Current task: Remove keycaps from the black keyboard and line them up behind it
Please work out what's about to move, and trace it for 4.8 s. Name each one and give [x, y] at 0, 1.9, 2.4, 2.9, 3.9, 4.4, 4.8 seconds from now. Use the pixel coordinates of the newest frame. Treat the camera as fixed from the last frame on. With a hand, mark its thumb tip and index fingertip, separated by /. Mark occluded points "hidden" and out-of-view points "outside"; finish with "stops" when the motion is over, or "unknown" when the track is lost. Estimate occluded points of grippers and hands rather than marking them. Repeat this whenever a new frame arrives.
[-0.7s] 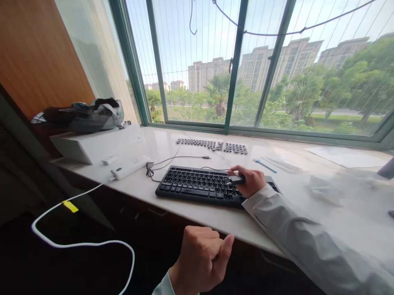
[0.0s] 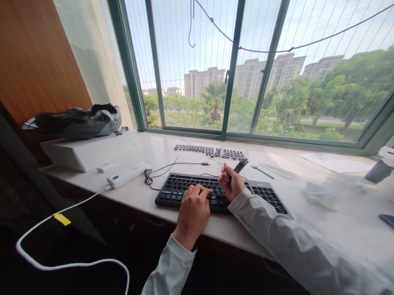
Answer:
dark keycap puller tool: [236, 170] hidden hidden [228, 172] [223, 173] [223, 179] [223, 184]

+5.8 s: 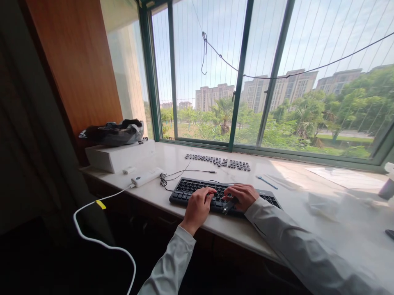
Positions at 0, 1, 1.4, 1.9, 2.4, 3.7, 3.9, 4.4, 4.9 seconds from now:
dark keycap puller tool: [230, 205] [231, 200] [232, 195] [232, 194] [231, 193] [229, 193] [228, 194] stops
left hand: [212, 194]/[217, 193] [228, 187]/[229, 184] [229, 187]/[230, 183] [230, 187]/[230, 183] [226, 184]/[228, 184] [212, 164]/[211, 163] stops
right hand: [226, 197]/[227, 196] [230, 191]/[227, 187] [236, 192]/[227, 184] [235, 190]/[227, 184] [232, 189]/[228, 186] [231, 188]/[232, 191] stops

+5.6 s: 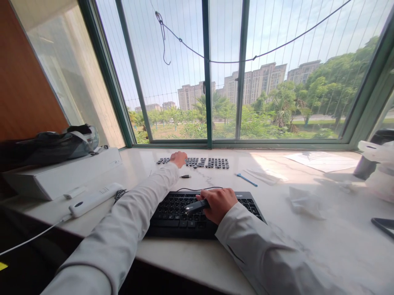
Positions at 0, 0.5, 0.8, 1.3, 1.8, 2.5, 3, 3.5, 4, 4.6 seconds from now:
dark keycap puller tool: [197, 206] [206, 197] [214, 187] [185, 183] [193, 185] [193, 182] [191, 183] [188, 183] [182, 187] [179, 198]
left hand: [187, 162]/[187, 160] [180, 156]/[177, 163] [162, 207]/[170, 200] [166, 221]/[176, 215] [167, 220]/[176, 215] [166, 220]/[178, 212] [168, 220]/[177, 214] [174, 221]/[178, 213] stops
right hand: [200, 199]/[203, 201] [205, 193]/[208, 194] [206, 188]/[209, 190] [172, 177]/[179, 191] [186, 173]/[188, 193] [184, 173]/[184, 191] [180, 176]/[184, 194] [175, 180]/[185, 192] [166, 187]/[178, 200] [161, 197]/[172, 213]

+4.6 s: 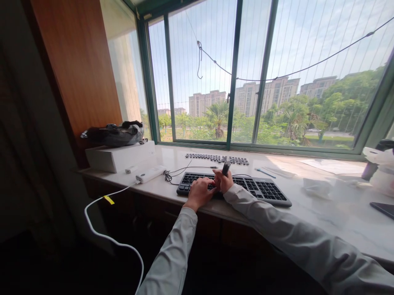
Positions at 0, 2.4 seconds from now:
dark keycap puller tool: [225, 170] [215, 171]
left hand: [219, 188]/[217, 186] [210, 179]/[210, 176]
right hand: [212, 169]/[220, 180] [209, 177]/[214, 180]

